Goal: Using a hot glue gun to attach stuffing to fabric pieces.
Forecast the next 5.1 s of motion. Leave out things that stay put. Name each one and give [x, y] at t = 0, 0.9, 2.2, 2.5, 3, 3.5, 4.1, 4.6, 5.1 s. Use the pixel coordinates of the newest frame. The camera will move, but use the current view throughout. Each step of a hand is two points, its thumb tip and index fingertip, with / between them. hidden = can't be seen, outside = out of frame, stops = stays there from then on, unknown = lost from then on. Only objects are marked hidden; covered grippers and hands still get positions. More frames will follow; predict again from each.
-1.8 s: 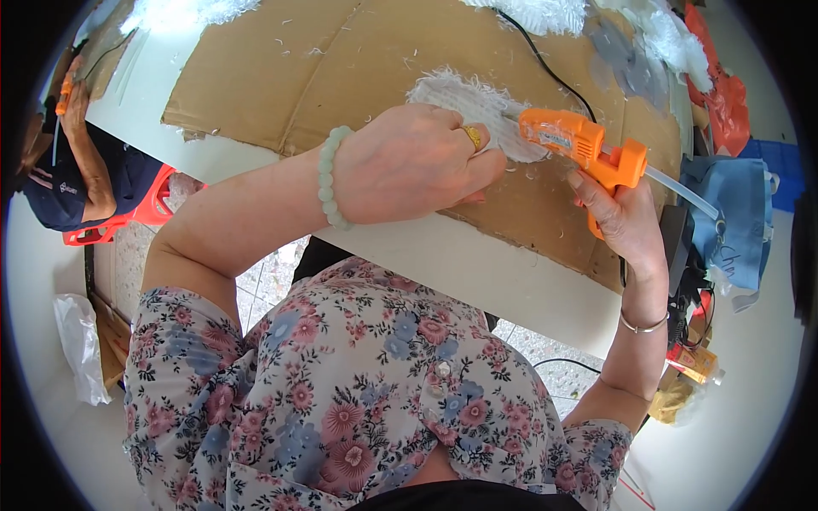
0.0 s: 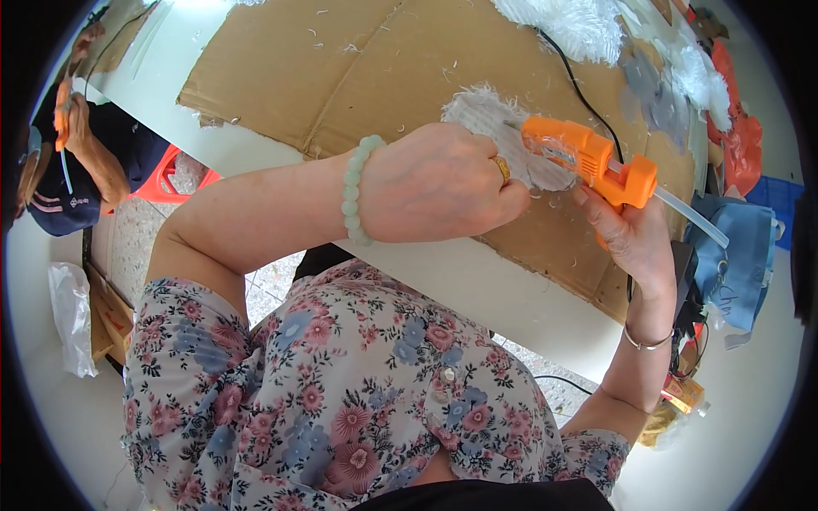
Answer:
orange hot glue gun: [593, 158] [571, 132] [648, 190] [635, 172] [668, 180] [628, 180] [632, 178] [668, 186] [625, 166]
white furry wing-shaped fabric piece: [501, 132] [500, 135] [549, 141] [552, 144] [545, 136] [548, 130] [554, 137] [551, 146] [560, 156]
left hand: [480, 207]/[477, 189] [468, 197]/[471, 185] [513, 189]/[518, 184] [516, 192]/[519, 185] [509, 184]/[511, 180] [526, 181]/[527, 169] [527, 183]/[543, 163] [519, 177]/[517, 157] [512, 215]/[525, 187]
right hand: [575, 195]/[581, 171] [558, 167]/[566, 149] [640, 213]/[628, 196] [631, 190]/[617, 175] [661, 207]/[641, 192] [615, 205]/[615, 191] [618, 204]/[622, 187] [659, 206]/[654, 192] [612, 192]/[611, 174]

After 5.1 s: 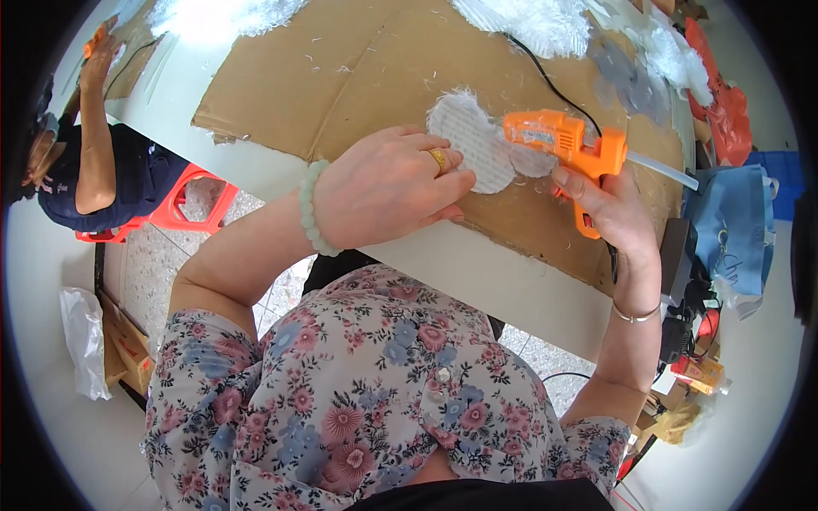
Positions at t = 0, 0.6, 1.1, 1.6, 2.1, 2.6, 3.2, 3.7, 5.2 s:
orange hot glue gun: [570, 142] [558, 134] [532, 124] [522, 127] [635, 173] [614, 162] [602, 167] [593, 184] [604, 171]
white furry wing-shaped fabric piece: [486, 144] [470, 144] [455, 144] [474, 148] [499, 136] [512, 136] [490, 140] [481, 144] hidden
left hand: [448, 211]/[451, 181] [428, 212]/[441, 182] [429, 203]/[422, 183] [444, 199]/[438, 177] [461, 187]/[466, 165] [473, 199]/[490, 165] [457, 201]/[470, 165] [451, 205]/[461, 170] unknown
right hand: [558, 171]/[559, 154] [542, 166]/[549, 152] [514, 157]/[522, 144] [514, 157]/[515, 136] [623, 195]/[619, 178] [601, 183]/[601, 169] [591, 187]/[591, 179] [578, 207]/[582, 192] [588, 190]/[589, 184]

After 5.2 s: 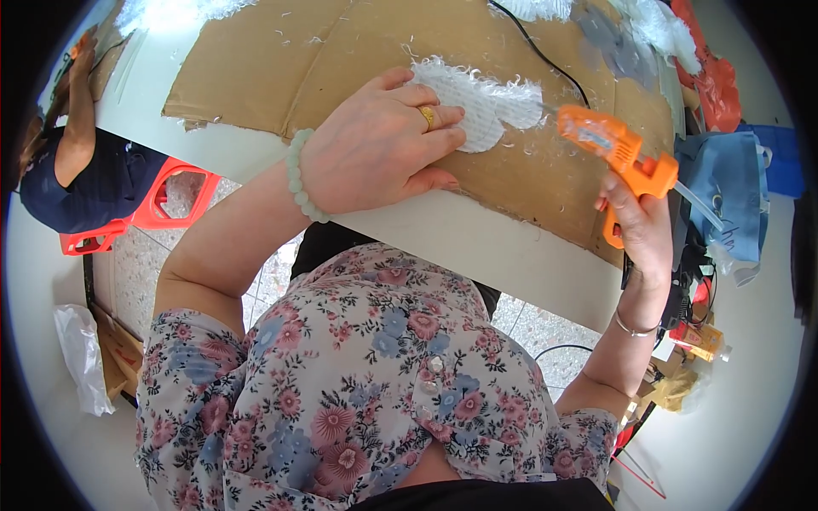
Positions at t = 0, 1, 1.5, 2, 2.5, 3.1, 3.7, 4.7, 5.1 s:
orange hot glue gun: [620, 149] [623, 134] [619, 134] [621, 139] [623, 138] [626, 124] [620, 125] [621, 145] [615, 146]
white furry wing-shaped fabric piece: hidden hidden hidden hidden [484, 99] [528, 82] [515, 88] [486, 111] [479, 112]
right hand: [603, 171]/[601, 163] [616, 153]/[603, 146] [610, 153]/[601, 149] [610, 156]/[600, 148] [612, 156]/[601, 152] [616, 142]/[606, 139] [604, 153]/[598, 143] [595, 176]/[595, 163] [592, 176]/[592, 161]

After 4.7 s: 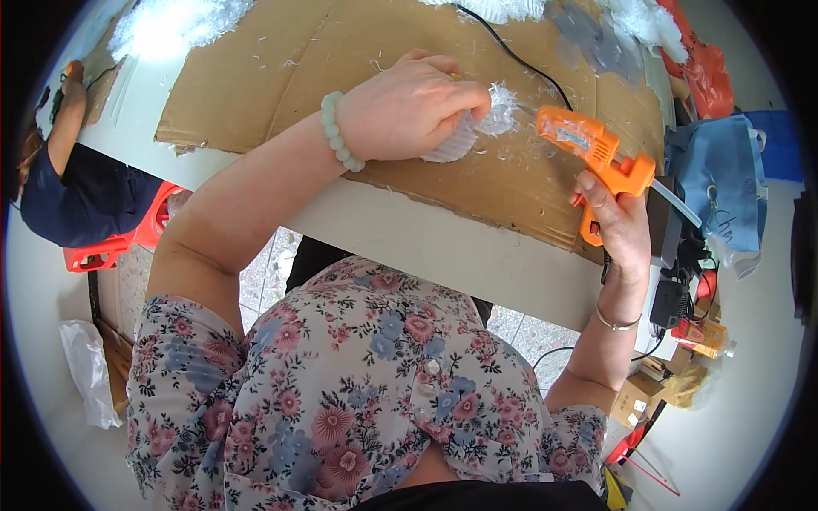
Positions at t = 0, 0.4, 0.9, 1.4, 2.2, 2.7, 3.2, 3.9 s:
orange hot glue gun: [599, 148] [593, 149] [580, 151] [580, 150] [583, 149] [615, 151] [633, 124] [617, 119]
white furry wing-shaped fabric piece: [470, 121] [465, 122] [470, 122] [478, 111] [490, 102] [525, 112] [523, 91] [519, 83]
left hand: [458, 107]/[472, 114] [452, 105]/[466, 112] [452, 109]/[457, 111] [451, 109]/[454, 114] [474, 138]/[469, 115] [505, 143]/[500, 123] [512, 116]/[506, 105] [513, 101]/[508, 97]
right hand: [575, 178]/[576, 167] [572, 178]/[573, 165] [564, 181]/[564, 167] [564, 180]/[564, 164] [566, 178]/[565, 166] [602, 169]/[594, 154] [624, 139]/[609, 132] [606, 135]/[594, 133]

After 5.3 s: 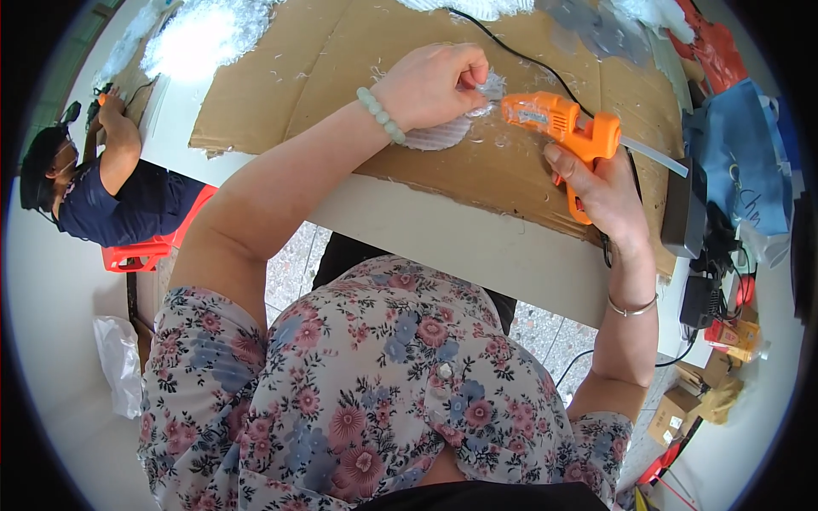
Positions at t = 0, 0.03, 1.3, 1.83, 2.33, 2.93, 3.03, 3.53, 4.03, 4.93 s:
orange hot glue gun: [564, 123] [563, 121] [558, 128] [557, 148] [574, 143] [564, 145] [566, 132] [585, 136] [587, 140] [553, 155]
white furry wing-shaped fabric piece: [447, 123] [446, 123] [440, 124] [446, 122] [454, 126] [450, 131] [448, 129] [446, 126] [476, 113] [457, 120]
left hand: [478, 98]/[470, 80] [476, 98]/[468, 79] [445, 89]/[444, 94] [436, 92]/[446, 83] [440, 100]/[449, 102] [427, 103]/[445, 105] [426, 103]/[444, 105] [434, 95]/[454, 96] [447, 159]/[453, 140] [410, 153]/[423, 147]
right hand: [551, 152]/[554, 138] [548, 151]/[552, 138] [536, 164]/[544, 154] [537, 181]/[545, 173] [553, 176]/[559, 163] [542, 177]/[545, 164] [543, 161]/[547, 148] [565, 171]/[566, 158] [572, 170]/[572, 155] [539, 185]/[547, 176]

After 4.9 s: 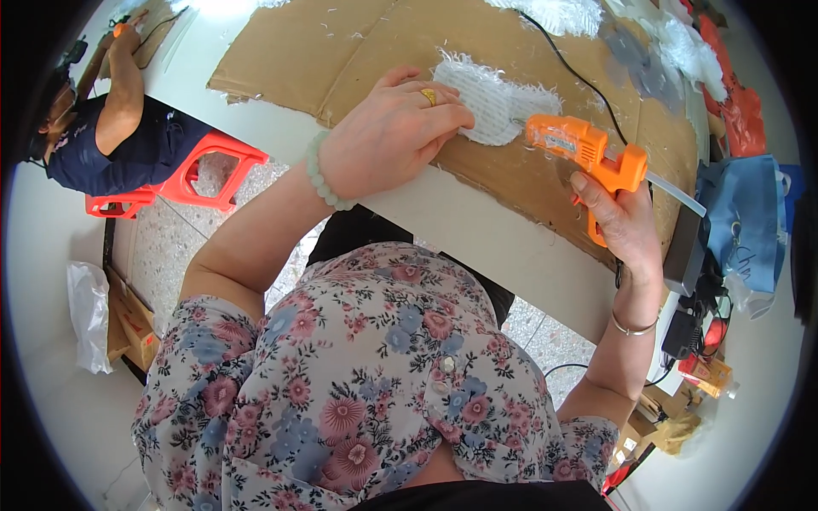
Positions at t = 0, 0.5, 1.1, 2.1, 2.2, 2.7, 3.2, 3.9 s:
orange hot glue gun: [591, 151] [571, 162] [544, 155] [516, 107] [510, 99] [525, 81] [504, 85] [524, 123]
white furry wing-shaped fabric piece: [493, 102] [485, 107] [475, 106] stops
left hand: [446, 127]/[463, 123] [426, 118]/[450, 111] [398, 84]/[419, 73] [379, 55]/[395, 44] [376, 57]/[394, 45] [374, 56]/[393, 44] [368, 61]/[386, 44] [386, 68]/[406, 53]
right hand: [575, 178]/[580, 170] [552, 196]/[559, 181] [530, 187]/[539, 175] [504, 142]/[515, 130] [500, 134]/[511, 123] [509, 113]/[517, 103] [491, 117]/[500, 110] [510, 158]/[519, 152]

